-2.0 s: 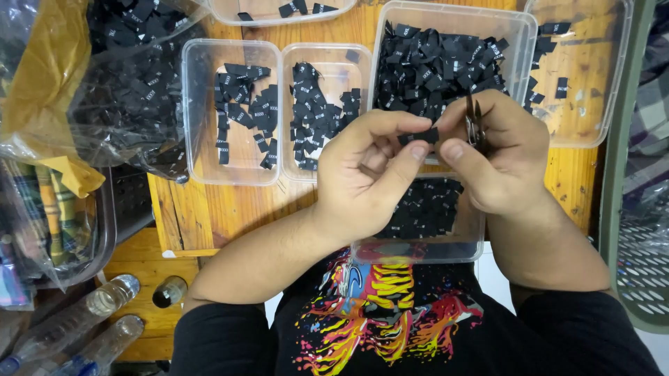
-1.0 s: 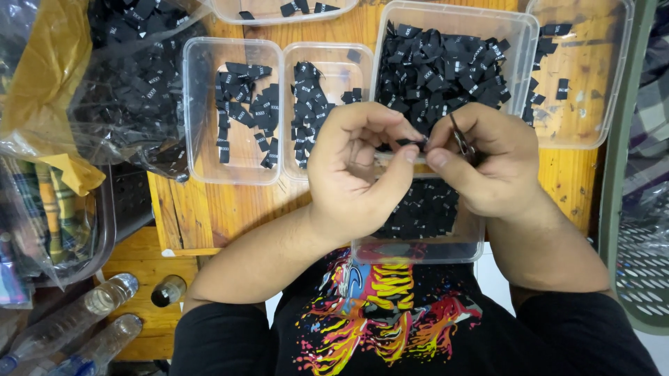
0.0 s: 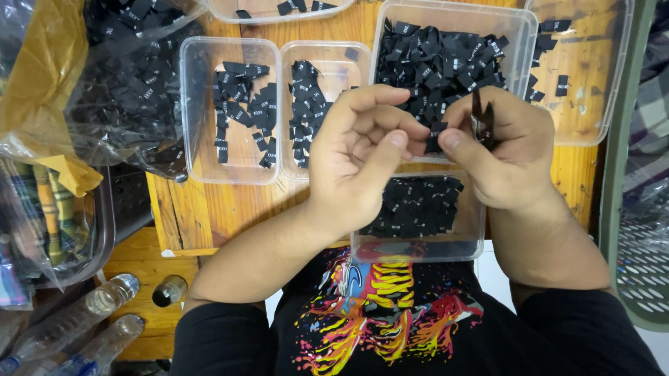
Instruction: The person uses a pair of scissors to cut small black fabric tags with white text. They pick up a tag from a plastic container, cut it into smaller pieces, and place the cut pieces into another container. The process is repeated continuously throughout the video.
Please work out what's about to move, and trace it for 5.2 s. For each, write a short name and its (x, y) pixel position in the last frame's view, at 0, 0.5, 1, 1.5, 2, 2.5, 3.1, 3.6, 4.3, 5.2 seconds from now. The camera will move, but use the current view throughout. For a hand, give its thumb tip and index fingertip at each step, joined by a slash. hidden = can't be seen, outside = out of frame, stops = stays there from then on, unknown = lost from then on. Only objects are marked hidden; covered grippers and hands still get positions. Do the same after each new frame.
small dark metal thread snips: (482, 121) (481, 123) (468, 123) (463, 136) (476, 124) (474, 124) (450, 118) (436, 125) stops
black fabric tag with white text: (435, 137) (433, 137) (418, 130) (420, 131) (429, 141) (425, 138) (417, 119) (407, 114) stops
left hand: (404, 134)/(405, 99) (425, 143)/(417, 111) (399, 130)/(423, 107) (411, 143)/(427, 108) (420, 138)/(413, 131) (414, 136)/(414, 126) (410, 132)/(413, 111) (400, 124)/(403, 110) (402, 124)/(405, 115) (399, 126)/(402, 118)
right hand: (444, 128)/(450, 134) (444, 126)/(450, 130) (444, 132)/(437, 125) (428, 143)/(437, 146) (443, 133)/(443, 128) (434, 135)/(439, 130) (456, 128)/(437, 124) (436, 136)/(428, 128) stops

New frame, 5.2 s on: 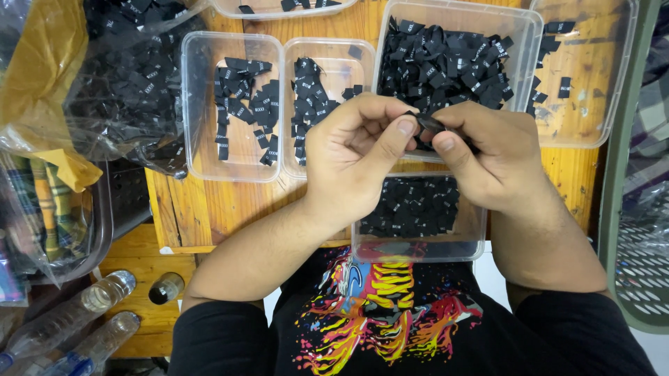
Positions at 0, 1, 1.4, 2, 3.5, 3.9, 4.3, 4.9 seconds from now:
small dark metal thread snips: (440, 126) (441, 127) (443, 127) (442, 129) (444, 133) (443, 133) (443, 131) (475, 124)
black fabric tag with white text: (414, 117) (415, 118) (420, 120) (420, 122) (420, 127) (420, 126) (421, 125) (431, 120)
left hand: (407, 126)/(410, 117) (411, 126)/(412, 117) (413, 128)/(414, 122) (415, 130)/(416, 124) (416, 133)/(416, 130) (416, 133)/(416, 130) (416, 131)/(416, 128) (427, 137)/(432, 103)
right hand: (439, 139)/(429, 130) (440, 137)/(429, 129) (444, 139)/(431, 132) (442, 142)/(430, 132) (444, 143)/(432, 134) (442, 144)/(433, 135) (444, 142)/(434, 138) (439, 131)/(443, 118)

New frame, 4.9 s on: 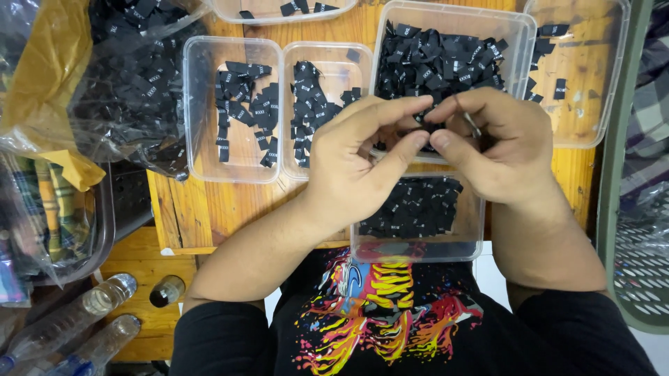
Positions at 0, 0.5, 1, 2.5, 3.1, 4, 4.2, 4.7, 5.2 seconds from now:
small dark metal thread snips: (469, 122) (488, 107) (475, 115) (466, 123) (477, 115) (486, 135) (477, 143) (439, 145) (429, 146)
black fabric tag with white text: (425, 119) (436, 120) (432, 126) (415, 124) (436, 123) (436, 135) (425, 142) (386, 141) (394, 132)
left hand: (421, 135)/(426, 102) (428, 141)/(418, 117) (422, 136)/(415, 112) (413, 132)/(396, 130) (394, 273)/(405, 271) (427, 159)/(425, 134) (425, 154)/(420, 144) (390, 149)/(375, 145) (385, 140)/(389, 117)
right hand: (434, 130)/(438, 117) (455, 114)/(453, 118) (446, 124)/(443, 122) (436, 136)/(432, 126) (446, 123)/(450, 128) (442, 140)/(450, 141) (435, 147)/(441, 145) (440, 153)/(421, 141) (434, 156)/(415, 137)

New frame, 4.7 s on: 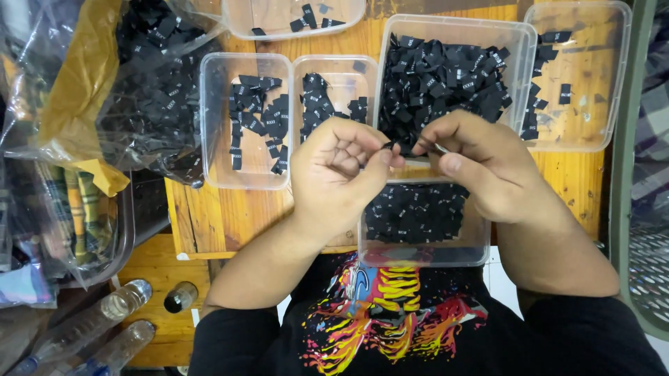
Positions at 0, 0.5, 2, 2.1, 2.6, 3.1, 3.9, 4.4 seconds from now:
small dark metal thread snips: (441, 149) (432, 150) (424, 153) stops
left hand: (393, 153)/(378, 150) (389, 145)/(391, 124) (389, 150)/(391, 142) (387, 150)/(393, 142) stops
right hand: (442, 156)/(424, 146) (435, 160)/(418, 143) (428, 163)/(410, 154) (428, 162)/(412, 158) (428, 164)/(412, 153) stops

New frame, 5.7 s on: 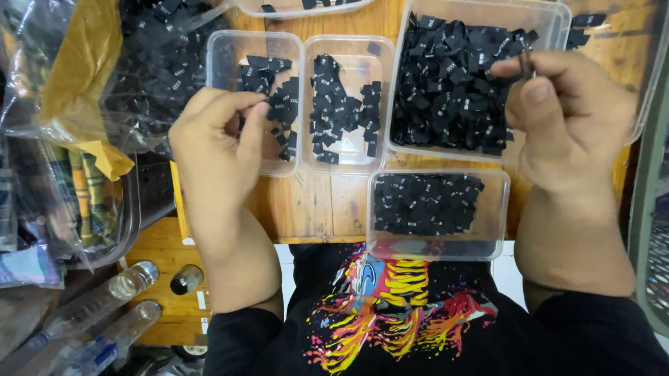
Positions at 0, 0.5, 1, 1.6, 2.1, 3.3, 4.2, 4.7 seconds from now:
small dark metal thread snips: (528, 68) (516, 83) (510, 87) (513, 87) (498, 93) (470, 116) (496, 89) (497, 97)
left hand: (259, 103)/(264, 104) (289, 120)/(295, 105) (309, 123)/(304, 102) (263, 107)/(271, 110) (271, 115)/(263, 104) (401, 136)/(405, 103) (261, 100)/(271, 109) (320, 125)/(327, 131)
right hand: (534, 85)/(508, 68) (493, 85)/(502, 70) (483, 83)/(485, 70) (488, 76)/(500, 62) (465, 95)/(490, 81) (435, 114)/(447, 106) (473, 89)/(494, 86) (460, 96)/(482, 97)

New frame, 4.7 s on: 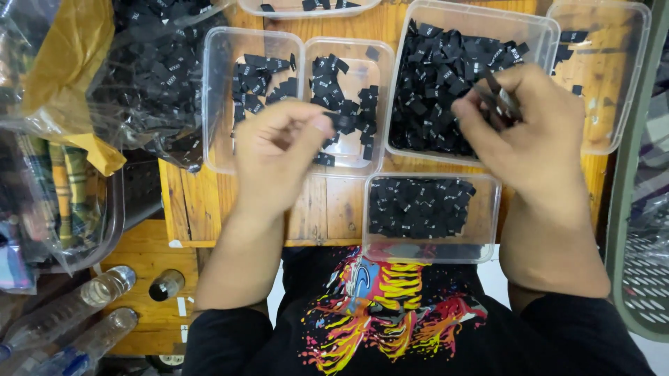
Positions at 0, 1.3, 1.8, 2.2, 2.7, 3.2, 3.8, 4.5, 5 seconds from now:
small dark metal thread snips: (499, 101) (457, 140) (455, 140) (451, 136) (451, 137) (452, 136) (449, 137) (449, 137) (497, 130)
black fabric tag with white text: (338, 121) (415, 132) (425, 116) (432, 120) (435, 122) (433, 123) (433, 124) (432, 125) (443, 144)
left hand: (327, 122)/(335, 129) (408, 145)/(390, 142) (413, 124)/(398, 116) (421, 129)/(404, 121) (424, 133)/(403, 128) (419, 133)/(402, 128) (420, 136)/(399, 131) (419, 135)/(397, 133) (437, 146)/(428, 138)
right hand: (462, 99)/(485, 100) (468, 153)/(446, 160) (471, 148)/(445, 161) (464, 149)/(443, 154) (466, 148)/(449, 159) (467, 148)/(445, 158) (464, 148)/(449, 159) (463, 151)/(442, 155) (490, 145)/(473, 132)

